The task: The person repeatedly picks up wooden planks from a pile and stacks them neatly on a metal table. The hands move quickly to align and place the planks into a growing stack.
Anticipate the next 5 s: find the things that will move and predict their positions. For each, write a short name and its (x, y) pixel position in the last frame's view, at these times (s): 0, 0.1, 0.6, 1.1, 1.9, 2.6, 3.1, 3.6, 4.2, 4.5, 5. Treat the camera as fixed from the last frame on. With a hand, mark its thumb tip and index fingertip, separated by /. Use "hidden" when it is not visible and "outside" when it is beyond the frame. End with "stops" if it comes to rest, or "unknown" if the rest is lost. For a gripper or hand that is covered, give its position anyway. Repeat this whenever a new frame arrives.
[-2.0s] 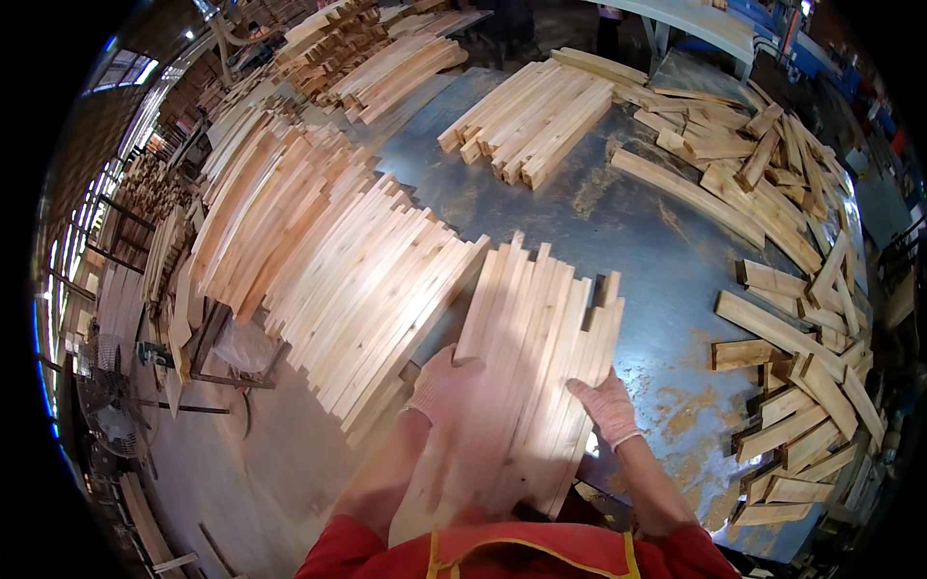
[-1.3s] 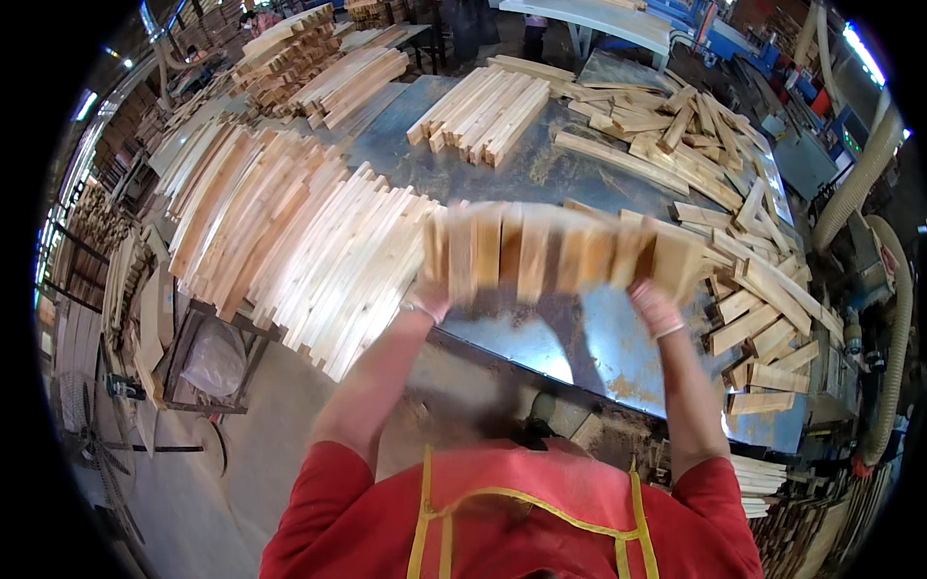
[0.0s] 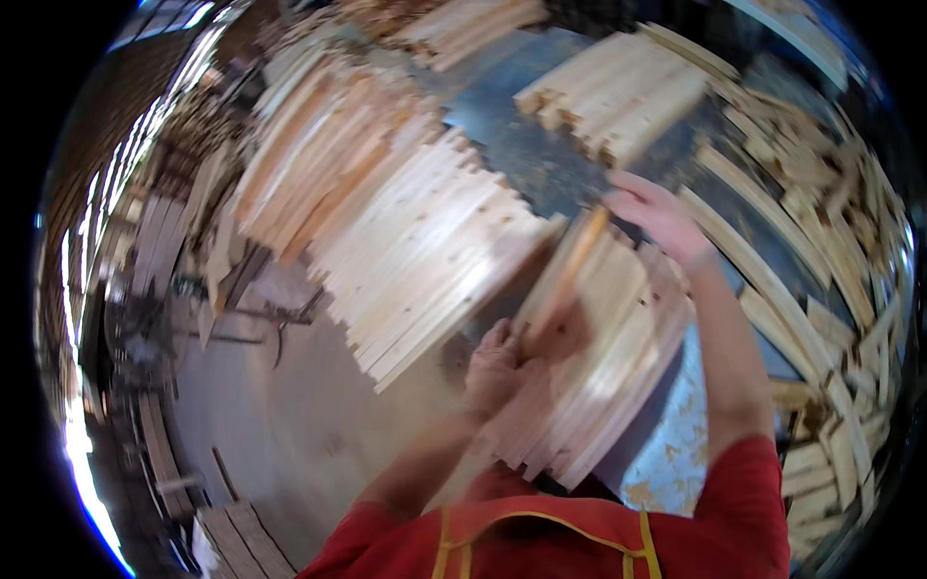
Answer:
bundle of pale wooden planks: (601, 355) (593, 351) (585, 346) (613, 349) (587, 359) (604, 348) (626, 312) (608, 104) (578, 58) (570, 49) (570, 49)
orange-brown wooden plank: (565, 275) (579, 268) (401, 184) (296, 134) hidden hidden hidden hidden hidden hidden hidden
pale wooden plank: hidden hidden hidden hidden (625, 156) (625, 156) (625, 156) (625, 156) (625, 156) (608, 124) (593, 213)
pale wooden plank: hidden hidden hidden hidden hidden hidden hidden hidden hidden (781, 290) (782, 331)
left hand: (541, 362)/(527, 320) (548, 336)/(535, 308) (394, 198)/(395, 196) (293, 140)/(294, 127) (380, 272)/(367, 226) (545, 364)/(521, 337) (559, 359)/(531, 314) (556, 100)/(553, 100) (537, 69)/(528, 51) (546, 146)/(542, 105) (582, 264)/(580, 235)
right hand: (628, 214)/(616, 192) (680, 257)/(683, 221) (639, 393)/(657, 380) (656, 410)/(661, 423) (614, 396)/(651, 393) (621, 391)/(652, 374) (650, 375)/(666, 353) (644, 96)/(665, 99) (609, 136)/(638, 116) (637, 231)/(659, 206) (746, 313)/(765, 304)

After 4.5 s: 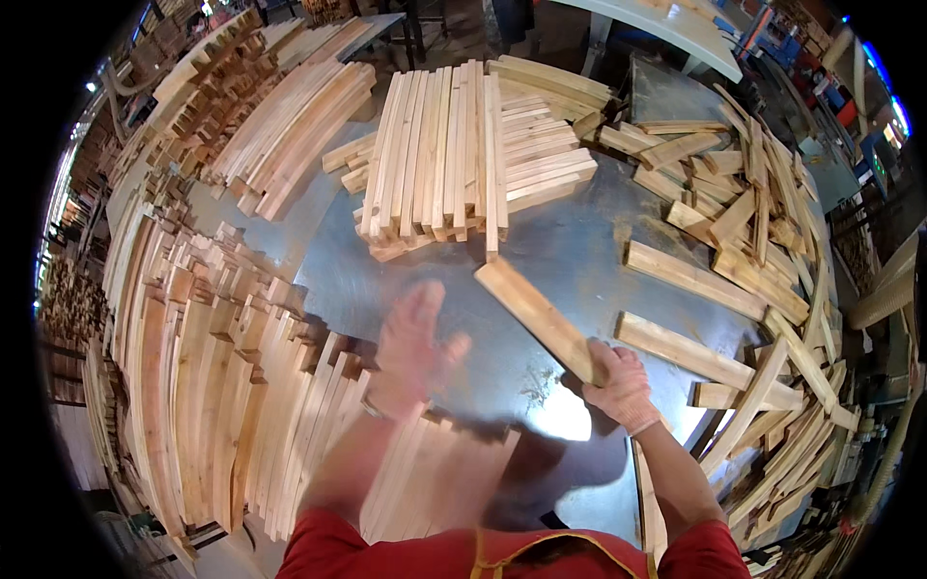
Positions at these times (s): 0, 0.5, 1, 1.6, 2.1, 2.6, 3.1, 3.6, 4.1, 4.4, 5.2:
pale wooden plank: (547, 326) (566, 457) (474, 503) (464, 517) hidden hidden hidden hidden hidden hidden hidden
pale wooden plank: (746, 405) (751, 437) (670, 490) (548, 503) (496, 504) hidden hidden hidden hidden hidden hidden
light tan wooden plank: hidden hidden hidden (755, 456) (705, 437) (698, 442) (487, 474) (445, 437) (457, 425) (490, 425) (517, 406)
tan wooden plank: hidden hidden hidden hidden hidden (783, 431) (767, 424) (757, 414) (752, 401) (726, 380) (683, 380)
left hand: (456, 341)/(431, 285) (551, 465)/(532, 427) (475, 509)/(457, 477) (487, 557)/(461, 520) (485, 552)/(482, 538) (506, 556)/(494, 537) (491, 479)/(476, 461) (458, 432)/(448, 400) (451, 422)/(438, 398) (449, 422)/(434, 392) (465, 357)/(451, 343)
right hand: (584, 386)/(597, 343) (706, 409)/(722, 392) (655, 519)/(677, 480) (539, 489)/(571, 451) (674, 424)/(681, 385) (673, 438)/(666, 414) (693, 418)/(712, 392) (679, 460)/(699, 435) (691, 457)/(718, 430) (684, 456)/(700, 425) (680, 456)/(697, 417)

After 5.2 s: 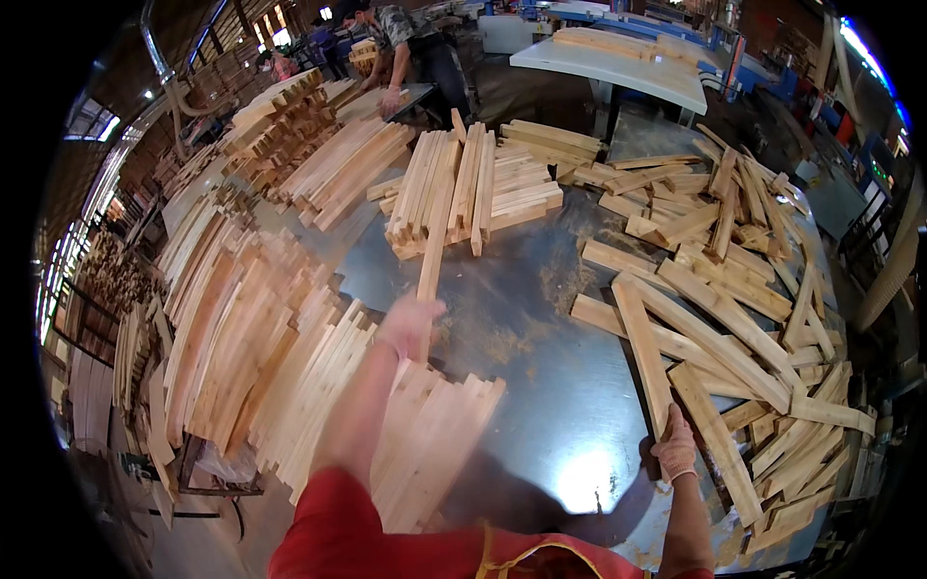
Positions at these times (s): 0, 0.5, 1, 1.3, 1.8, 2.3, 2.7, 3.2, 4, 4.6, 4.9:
tan wooden plank: (646, 362) (589, 379) (567, 388) (538, 426) (465, 466) (467, 471) hidden hidden hidden hidden hidden
long tan wooden plank: (702, 340) (702, 340) (659, 337) (563, 459) (487, 481) (483, 474) (483, 474) hidden hidden hidden hidden
yellowish wooden plank: (717, 441) (717, 441) (717, 441) (717, 441) (717, 441) (717, 441) (676, 476) (526, 482) (486, 464) hidden hidden
tan wooden plank: hidden hidden hidden (749, 446) (749, 446) (749, 446) (728, 443) (530, 469) (493, 481) hidden hidden
pale wooden plank: hidden hidden hidden hidden hidden hidden (785, 445) (785, 445) (651, 495) (567, 485) (516, 471)
yellowish wooden plank: hidden hidden hidden hidden hidden hidden hidden (762, 372) (762, 372) (732, 423) (678, 462)
pale wooden plank: hidden hidden hidden hidden hidden hidden hidden hidden (752, 400) (666, 459) (666, 459)
left hand: (443, 306)/(437, 301) (564, 465)/(556, 434) (555, 469)/(544, 440) (524, 512)/(523, 475) (453, 514)/(444, 481) (568, 531)/(565, 488) (563, 509)/(551, 474) (490, 513)/(486, 487) (579, 533)/(576, 490) (554, 551)/(550, 535) (482, 530)/(467, 508)
right hand: (657, 449)/(672, 409) (558, 442)/(567, 417) (636, 383)/(649, 344) (527, 505)/(536, 453) (498, 492)/(508, 469) (663, 491)/(676, 478) (728, 436)/(723, 428) (498, 539)/(501, 523) (713, 423)/(726, 391) (720, 436)/(735, 410) (670, 452)/(692, 448)

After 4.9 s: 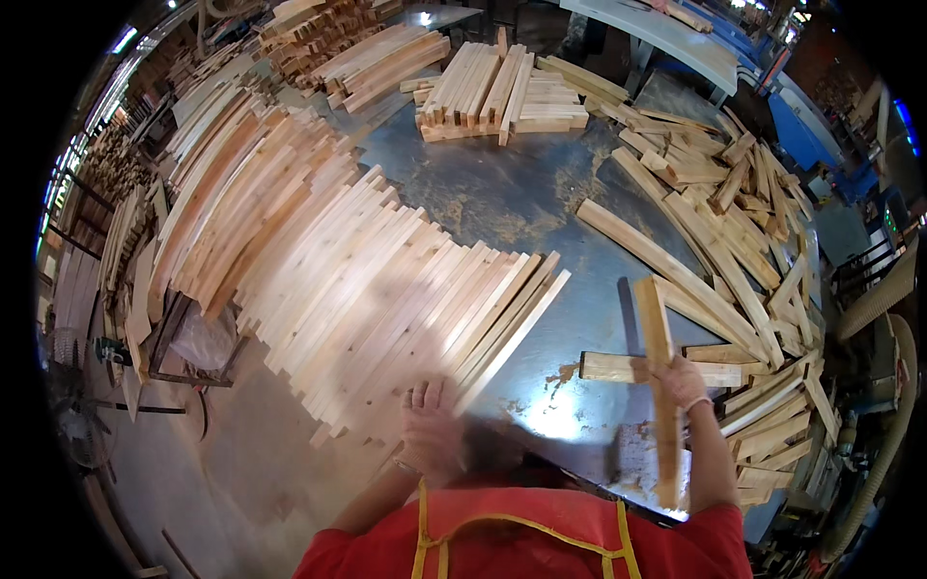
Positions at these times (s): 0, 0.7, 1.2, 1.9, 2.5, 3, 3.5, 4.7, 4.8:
yellowish wooden plank: (660, 379) (516, 351) hidden hidden hidden hidden hidden hidden hidden
pale wooden plank: (652, 371) (663, 370) (692, 321) (682, 321) (665, 297) (659, 289) (653, 283) (647, 272) (627, 265)
left hand: (459, 414)/(449, 384) (477, 411)/(478, 386) (481, 374)/(481, 354) (498, 124)/(484, 125) (493, 108)/(486, 114) (474, 93)/(466, 95) (485, 148)/(470, 144) (642, 283)/(636, 250) (637, 324)/(628, 299)
right hand: (652, 371)/(672, 375) (642, 386)/(654, 349) (676, 317)/(694, 302) (664, 353)/(698, 338) (653, 339)/(685, 317) (649, 336)/(672, 316) (647, 331)/(672, 303) (639, 317)/(662, 295) (625, 320)/(639, 290)

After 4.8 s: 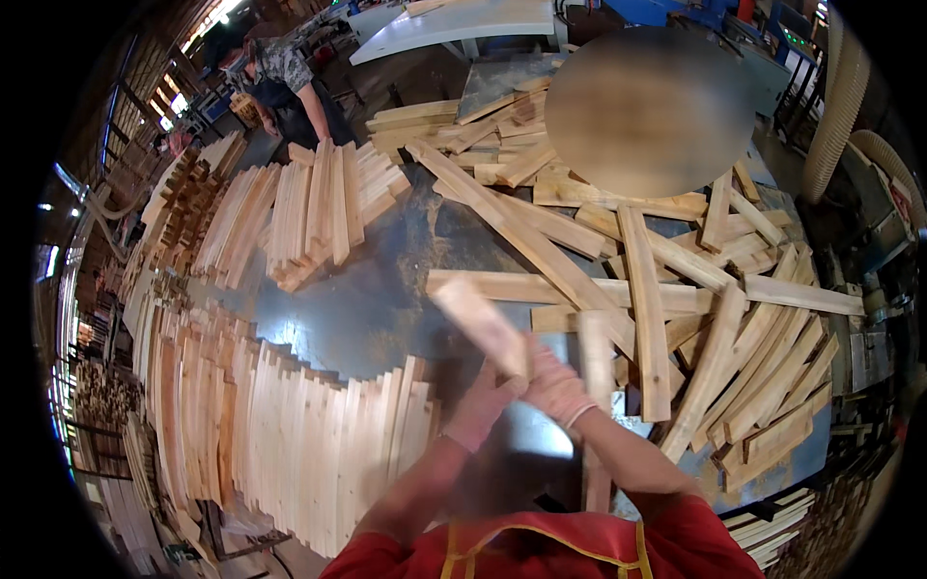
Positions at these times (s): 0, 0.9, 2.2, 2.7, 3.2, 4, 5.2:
pale wooden plank: (482, 330) (432, 482) hidden hidden hidden hidden hidden
pale wooden plank: (597, 405) (485, 466) hidden hidden hidden hidden hidden
bundle of pale wooden planks: hidden hidden (441, 468) (271, 556) (379, 536) (370, 528) (369, 473)
left hand: (523, 384)/(512, 354) (401, 508)/(369, 491) (435, 450)/(419, 440) (340, 483)/(254, 425) (369, 489)/(354, 459) outside (340, 500)/(316, 479)
right hand: (504, 390)/(516, 341) (482, 465)/(481, 437) (499, 419)/(512, 398) (479, 464)/(508, 392) (471, 507)/(477, 476) (440, 504)/(434, 465) (420, 358)/(420, 322)

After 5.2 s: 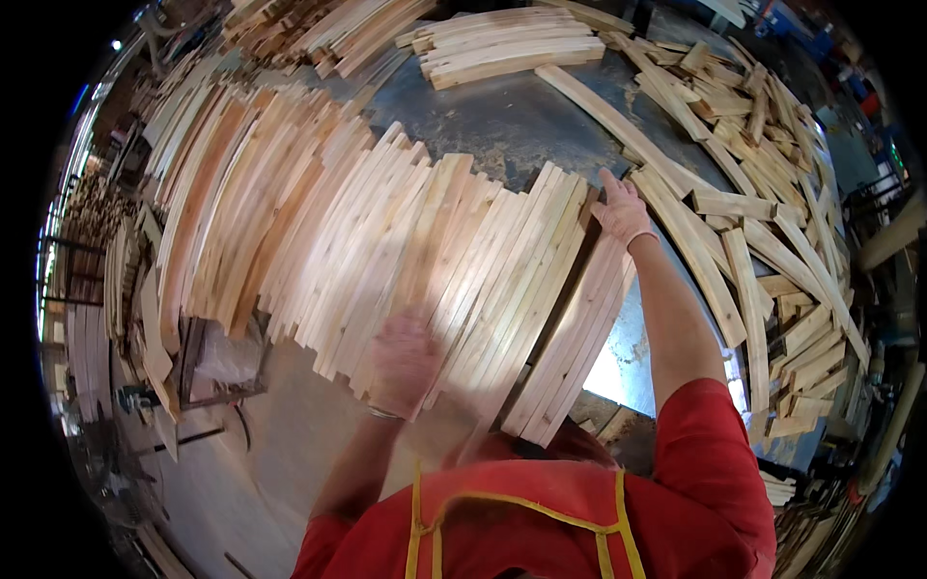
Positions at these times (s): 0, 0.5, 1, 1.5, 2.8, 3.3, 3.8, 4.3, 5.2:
bundle of pale wooden planks: (529, 304) (553, 314) (526, 301) (515, 299) (536, 302) (541, 328) (525, 320) stops
light tan wooden plank: (427, 253) (410, 275) (423, 246) (397, 274) hidden hidden hidden hidden hidden
pinkish wooden plank: hidden hidden hidden hidden hidden hidden (466, 312) (414, 115) hidden
left hand: (440, 340)/(419, 304) (540, 255)/(522, 236) (436, 277)/(403, 252) (410, 287)/(397, 245) (245, 238)/(238, 223) (347, 401)/(342, 399) (405, 402)/(428, 402) (277, 290)/(254, 274) (336, 396)/(339, 398)
right hand: (599, 205)/(609, 173) (607, 332)/(623, 309) (550, 354)/(591, 317) (570, 347)/(589, 314) (559, 356)/(589, 323) (556, 360)/(579, 326) (576, 311)/(584, 259) (454, 167)/(447, 149) (528, 266)/(553, 237)

